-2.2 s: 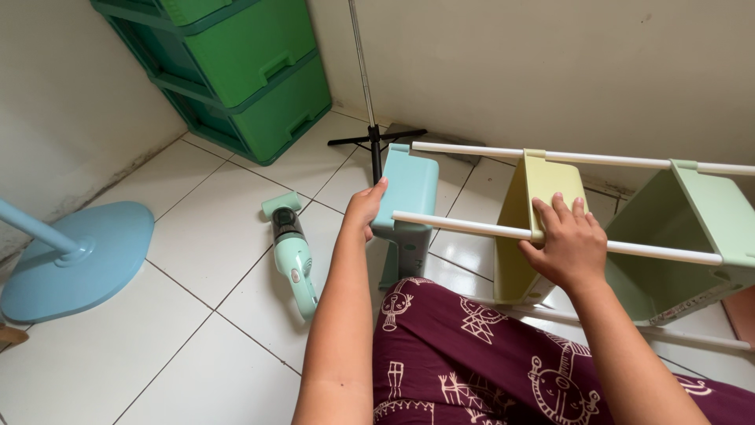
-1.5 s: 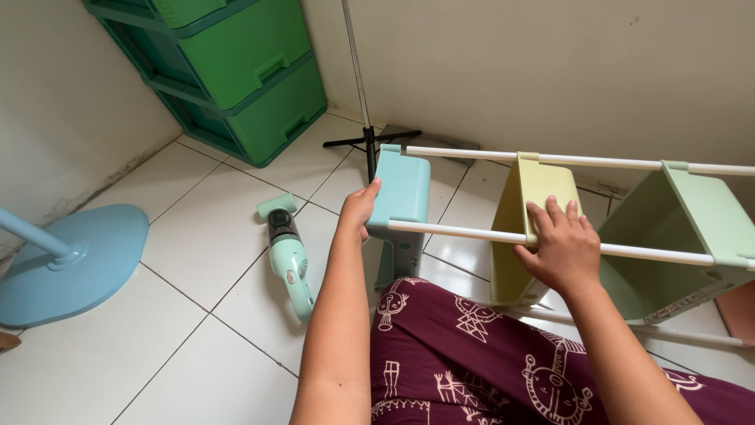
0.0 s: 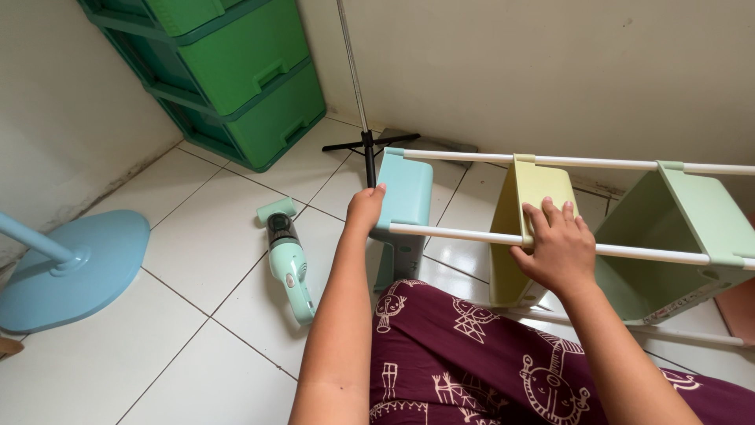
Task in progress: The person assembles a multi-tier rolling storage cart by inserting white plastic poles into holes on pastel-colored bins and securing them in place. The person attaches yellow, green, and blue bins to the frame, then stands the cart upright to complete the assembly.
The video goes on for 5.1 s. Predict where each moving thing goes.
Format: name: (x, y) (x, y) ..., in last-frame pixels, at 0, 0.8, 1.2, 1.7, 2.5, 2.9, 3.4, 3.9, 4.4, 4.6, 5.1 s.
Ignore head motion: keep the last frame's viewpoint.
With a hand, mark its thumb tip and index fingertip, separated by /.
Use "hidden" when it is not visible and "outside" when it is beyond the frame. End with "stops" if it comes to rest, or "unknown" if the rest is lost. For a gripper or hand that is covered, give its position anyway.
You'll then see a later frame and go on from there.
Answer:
pastel multi-tier rolling cart: (587, 240) (587, 240) (584, 239) (568, 232) (565, 230) (570, 231) stops
light blue plastic bin: (405, 209) (405, 209) (404, 206) (414, 210) (416, 212) (418, 215) stops
left hand: (383, 184)/(384, 199) (380, 187)/(376, 186) (385, 177)/(374, 185) (391, 160)/(386, 155) (396, 161)/(390, 158) stops
right hand: (514, 248)/(529, 205) (515, 249)/(530, 206) (503, 244)/(530, 204) (458, 187)/(459, 167) (439, 165)/(436, 160) (430, 164)/(439, 161) (432, 164)/(440, 162) (433, 163)/(441, 163) (432, 162)/(443, 162) (436, 154)/(449, 159) (440, 153)/(455, 164)

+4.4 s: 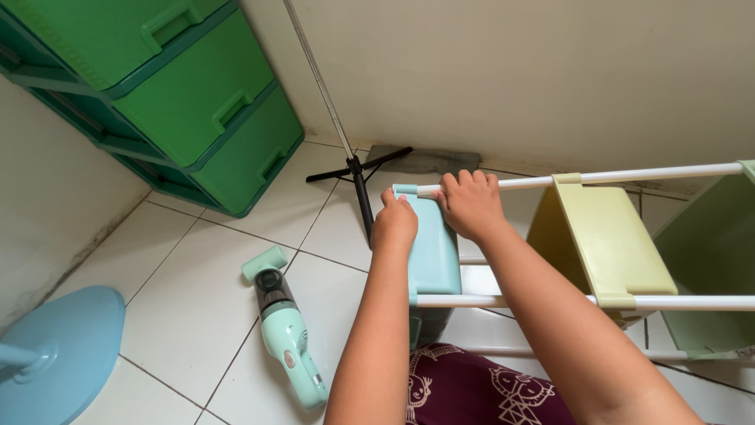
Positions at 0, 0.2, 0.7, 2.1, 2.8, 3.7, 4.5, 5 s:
pastel multi-tier rolling cart: (623, 260) (621, 260) (625, 262) (628, 265) (644, 275) (625, 254) (627, 260) (634, 253)
light blue plastic bin: (433, 254) (433, 255) (435, 255) (441, 253) (439, 257) (434, 244) (434, 247) (431, 237)
left hand: (400, 198)/(389, 194) (400, 198)/(391, 193) (401, 199)/(391, 194) (409, 197)/(396, 203) (407, 237)/(415, 239) (407, 226)/(394, 220) (399, 213)/(402, 204) (404, 240)/(397, 223)
right hand: (437, 192)/(449, 189) (440, 184)/(455, 185) (445, 180)/(464, 189) (454, 178)/(456, 170) (483, 301)/(512, 300) (505, 235)/(520, 227) (565, 225)/(594, 185) (556, 255)/(665, 223)

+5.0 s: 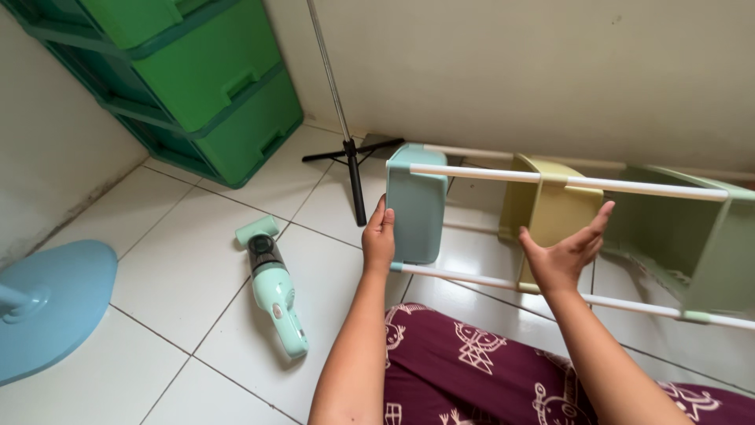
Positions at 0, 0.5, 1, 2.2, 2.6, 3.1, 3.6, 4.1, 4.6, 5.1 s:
pastel multi-tier rolling cart: (584, 230) (584, 227) (579, 224) (584, 221) (596, 238) (605, 265) (616, 265) (619, 271) (623, 274) (625, 271)
light blue plastic bin: (415, 210) (425, 204) (428, 201) (425, 199) (428, 210) (433, 215) (438, 208) (438, 210) (440, 211) (443, 219)
left hand: (390, 210)/(386, 196) (396, 249)/(394, 238) (380, 230)/(388, 223) (401, 215)/(398, 212) (403, 252)/(396, 251) (381, 235)/(391, 227) (404, 209)/(408, 214) (404, 218)/(409, 224) (407, 220)/(411, 230) (423, 176)/(410, 173)
right hand: (521, 232)/(610, 205) (513, 253)/(587, 264) (531, 236)/(612, 235) (531, 222)/(542, 214) (497, 234)/(504, 211) (422, 250)/(421, 236) (428, 255)/(424, 242) (429, 263)/(427, 249) (432, 265)/(431, 251) (433, 275)/(430, 255)

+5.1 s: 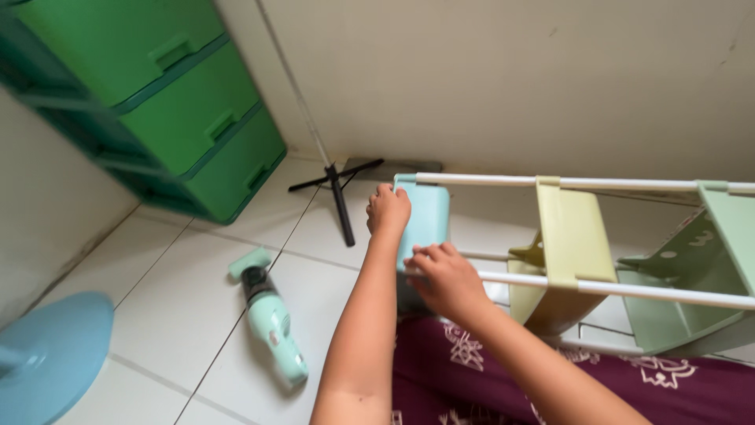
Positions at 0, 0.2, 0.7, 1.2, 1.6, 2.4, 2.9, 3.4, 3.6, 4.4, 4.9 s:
light blue plastic bin: (423, 228) (426, 220) (428, 242) (428, 249) stops
right hand: (414, 282)/(409, 263) (419, 258)/(417, 247) (418, 184)/(416, 175) (420, 186)/(416, 177) (419, 186)/(416, 177) (420, 185)/(416, 176) (409, 178)/(414, 179) stops

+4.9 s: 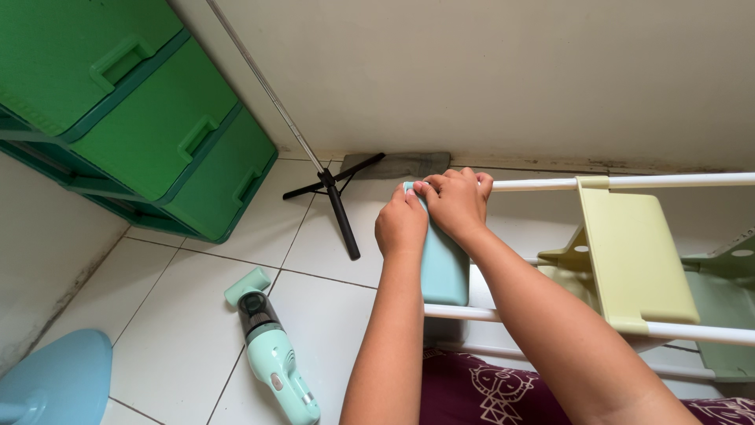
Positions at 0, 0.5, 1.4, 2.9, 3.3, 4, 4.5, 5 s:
pastel multi-tier rolling cart: (639, 275) (635, 274) (636, 284) (658, 288) (657, 269) outside outside hidden
light blue plastic bin: (444, 266) (445, 265) (443, 261) (444, 249) (443, 245) (540, 95) outside hidden
left hand: (410, 193)/(406, 187) (411, 193)/(407, 189) (420, 203)/(415, 207) (419, 238)/(414, 233) (399, 232)/(394, 228) (672, 276)/(647, 237) outside unknown
right hand: (419, 184)/(425, 189) (418, 184)/(425, 188) (461, 262)/(465, 245) (480, 309)/(503, 303) (481, 290)/(509, 285) (739, 95)/outside unknown

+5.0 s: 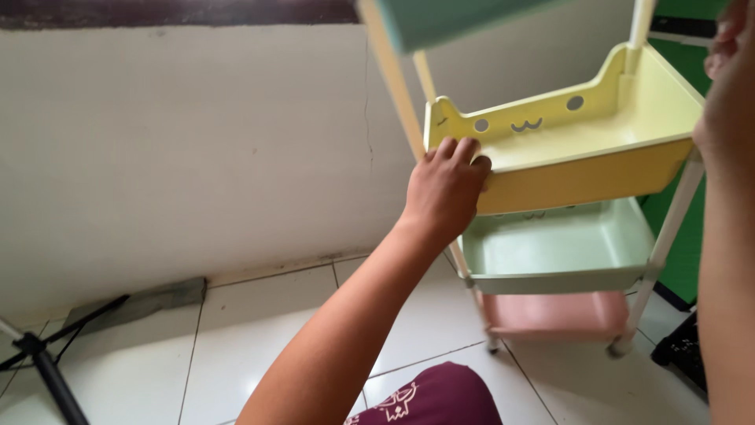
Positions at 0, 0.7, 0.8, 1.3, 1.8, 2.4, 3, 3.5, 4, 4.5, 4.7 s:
pastel multi-tier rolling cart: (554, 177) (552, 178) (545, 179) (576, 167) (551, 157) (532, 169) (544, 158) (545, 160) (545, 162) (574, 141) (591, 132)
light blue plastic bin: (460, 18) outside outside outside outside outside outside hidden hidden hidden hidden
left hand: (475, 183)/(479, 171) (456, 131)/(481, 89) (462, 137)/(478, 89) (494, 127)/(497, 110) (488, 133)/(485, 119) (468, 120)/(447, 103) (458, 105)/(448, 87) (462, 101)/(455, 82) (456, 101)/(445, 79) (493, 278)/(474, 256) (500, 303)/(490, 278)
right hand: outside/(718, 63) (633, 150)/(632, 153) (618, 144)/(625, 156) (492, 120)/(528, 92) (638, 120)/(638, 103) (602, 139)/(645, 99) (733, 31)/(722, 44) (729, 59)/outside (513, 270)/(521, 267) (530, 232)/(536, 221) (540, 218)/(548, 206)

